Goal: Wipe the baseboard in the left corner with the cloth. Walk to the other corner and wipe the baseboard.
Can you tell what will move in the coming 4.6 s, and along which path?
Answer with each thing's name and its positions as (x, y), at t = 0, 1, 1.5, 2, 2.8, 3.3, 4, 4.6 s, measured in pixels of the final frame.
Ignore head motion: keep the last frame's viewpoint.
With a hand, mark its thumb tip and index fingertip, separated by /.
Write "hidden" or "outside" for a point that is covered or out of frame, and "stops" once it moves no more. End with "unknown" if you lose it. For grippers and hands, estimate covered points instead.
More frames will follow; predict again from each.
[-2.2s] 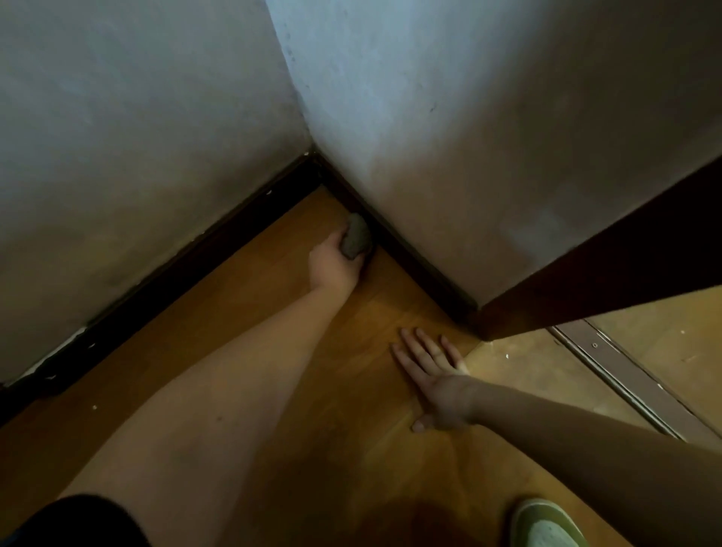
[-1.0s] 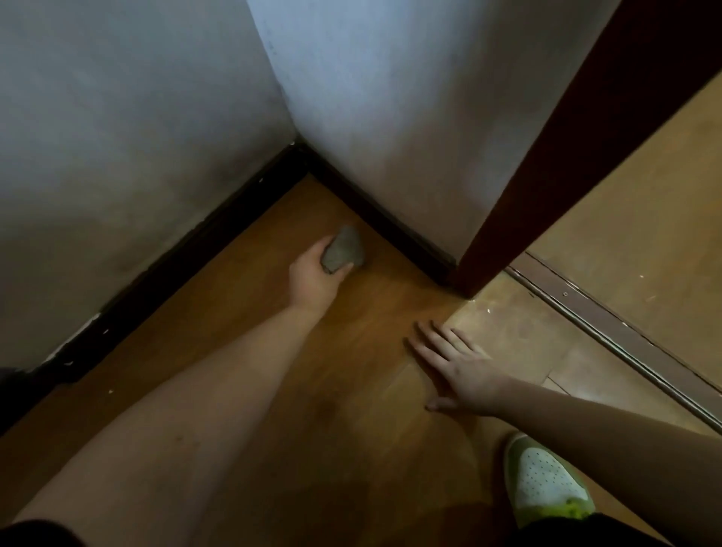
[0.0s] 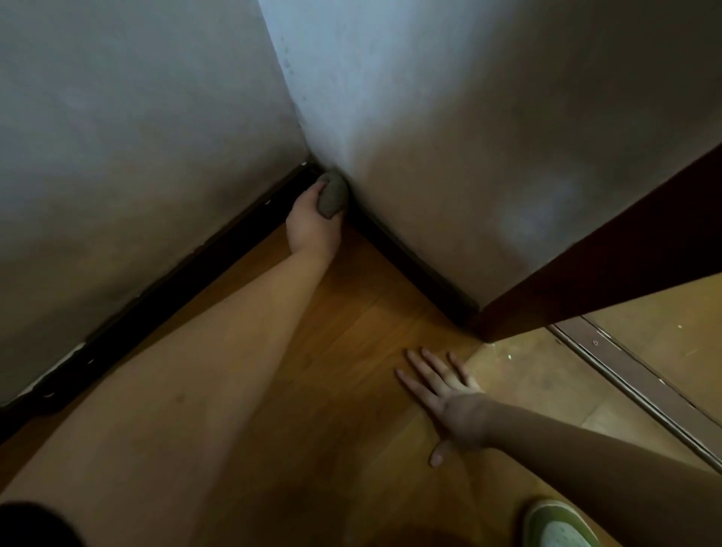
gray textured cloth: (333, 195) (458, 332) (417, 399) outside hidden hidden hidden hidden
left hand: (341, 210)/(323, 183) (461, 353)/(457, 311) (417, 421)/(414, 379) outside/(296, 532) unknown
right hand: (428, 461)/(397, 367) (486, 474)/(487, 390) (451, 432)/(457, 355) outside/(334, 487) unknown

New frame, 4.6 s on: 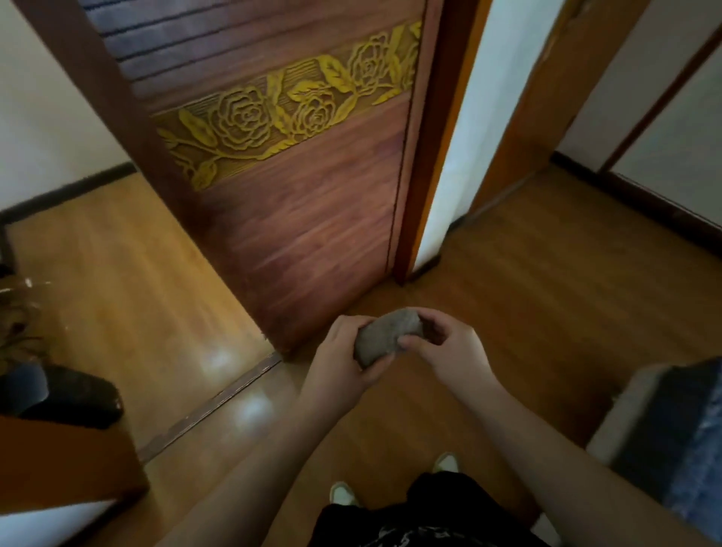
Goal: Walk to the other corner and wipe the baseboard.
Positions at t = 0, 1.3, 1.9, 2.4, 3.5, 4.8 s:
gray textured cloth: (386, 335) (583, 243) (555, 197) (581, 190) (479, 265) (422, 285)
left hand: (391, 358)/(376, 323) (590, 266)/(579, 232) (519, 186)/(524, 177) (501, 179)/(507, 174) (432, 274)/(439, 263) (410, 318)/(415, 302)
right hand: (397, 338)/(403, 312) (604, 241)/(601, 245) (561, 187)/(554, 200) (578, 187)/(587, 188) (475, 263)/(482, 263) (420, 290)/(423, 283)

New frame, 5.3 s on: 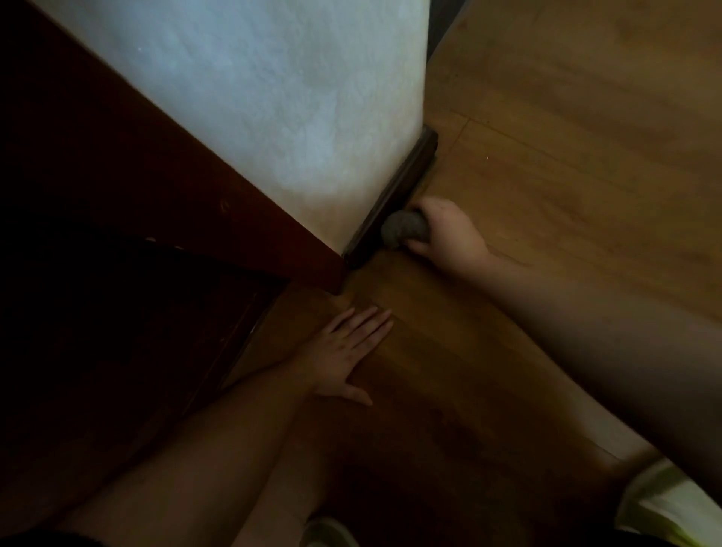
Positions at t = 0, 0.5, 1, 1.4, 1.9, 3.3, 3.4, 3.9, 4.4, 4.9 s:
gray textured cloth: (404, 228) (466, 155) (382, 247) (393, 206) (472, 100) (542, 191) (557, 189) (569, 146) (469, 88) (411, 106)
left hand: (378, 398)/(388, 316) (378, 397)/(388, 315) (378, 396)/(387, 314) (378, 396)/(388, 316) (379, 396)/(387, 315) (448, 303)/(460, 261) (463, 282)/(472, 240) (473, 222)/(481, 183) (469, 229)/(478, 186) (467, 229)/(476, 186)
right hand: (407, 244)/(409, 213) (452, 171)/(477, 139) (378, 264)/(386, 231) (387, 215)/(396, 190) (467, 102)/(491, 84) (529, 198)/(553, 174) (543, 195)/(568, 170) (555, 151)/(586, 118) (461, 102)/(468, 75) (416, 120)/(414, 86)

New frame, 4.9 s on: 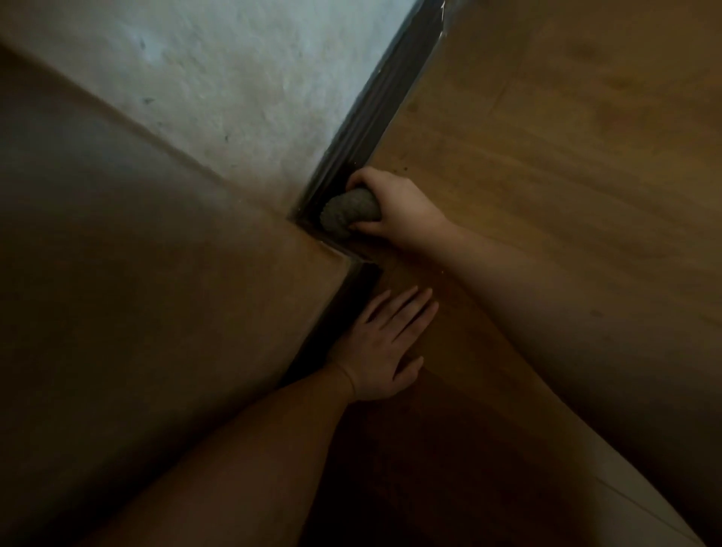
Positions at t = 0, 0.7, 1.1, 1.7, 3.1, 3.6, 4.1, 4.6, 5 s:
gray textured cloth: (349, 211) (406, 116) (468, 7) (346, 210) outside (384, 133) (423, 113) (440, 58) (370, 183)
right hand: (355, 228)/(351, 188) (412, 134)/(409, 91) (471, 22)/outside (346, 226)/(341, 185) outside (379, 154)/(383, 110) (421, 128)/(424, 89) (429, 88)/(450, 39) (370, 205)/(367, 166)

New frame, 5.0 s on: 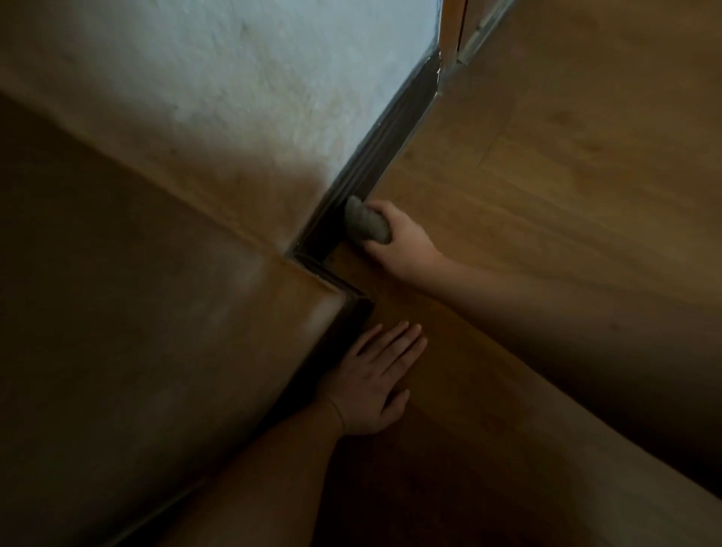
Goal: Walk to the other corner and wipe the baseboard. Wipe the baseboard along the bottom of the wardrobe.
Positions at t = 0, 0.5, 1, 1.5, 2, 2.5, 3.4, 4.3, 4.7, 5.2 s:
gray textured cloth: (365, 221) (348, 262) (450, 261) (631, 420) hidden hidden hidden hidden hidden hidden
left hand: (405, 388)/(419, 335) (405, 382)/(419, 333) (407, 381)/(416, 335) (438, 422)/(438, 360) outside unknown
right hand: (365, 242)/(363, 205) (375, 275)/(335, 249) (461, 272)/(434, 238) (641, 435)/(632, 397) unknown

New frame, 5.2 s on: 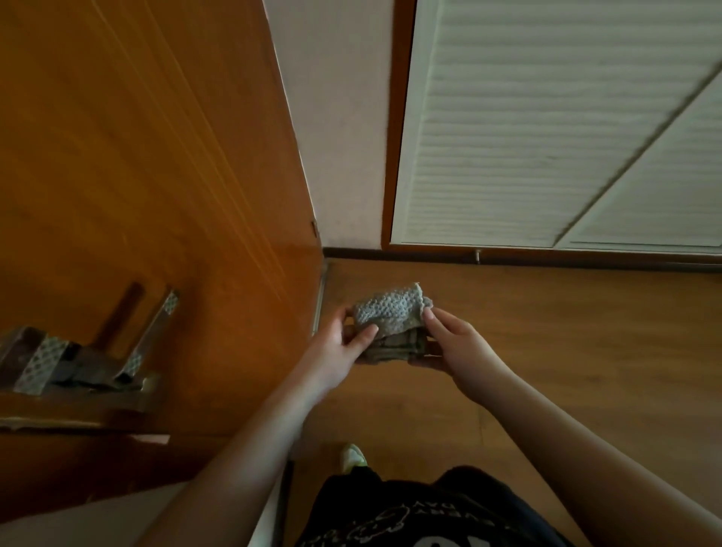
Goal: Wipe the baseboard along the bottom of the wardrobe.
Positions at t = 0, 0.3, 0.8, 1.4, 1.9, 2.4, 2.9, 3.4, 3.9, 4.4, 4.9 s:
gray textured cloth: (390, 323) (394, 293) (430, 266) (456, 246) (479, 241) (494, 233) (475, 230) (391, 206) (421, 199) (404, 204) (370, 249)
left hand: (381, 321)/(367, 305) (392, 297)/(376, 279) (415, 263)/(410, 251) (436, 246)/(438, 223) (461, 236)/(469, 231) (481, 240)/(470, 217) (449, 237)/(452, 212) (372, 214)/(378, 194) (370, 199)/(372, 194) (356, 234)/(357, 223) (342, 281)/(339, 263)
right hand: (423, 310)/(409, 308) (419, 286)/(415, 292) (453, 262)/(452, 255) (466, 249)/(462, 219) (497, 227)/(484, 239) (501, 247)/(501, 220) (480, 242)/(474, 211) (386, 212)/(392, 196) (415, 204)/(425, 197) (403, 207)/(409, 202) (366, 253)/(374, 249)

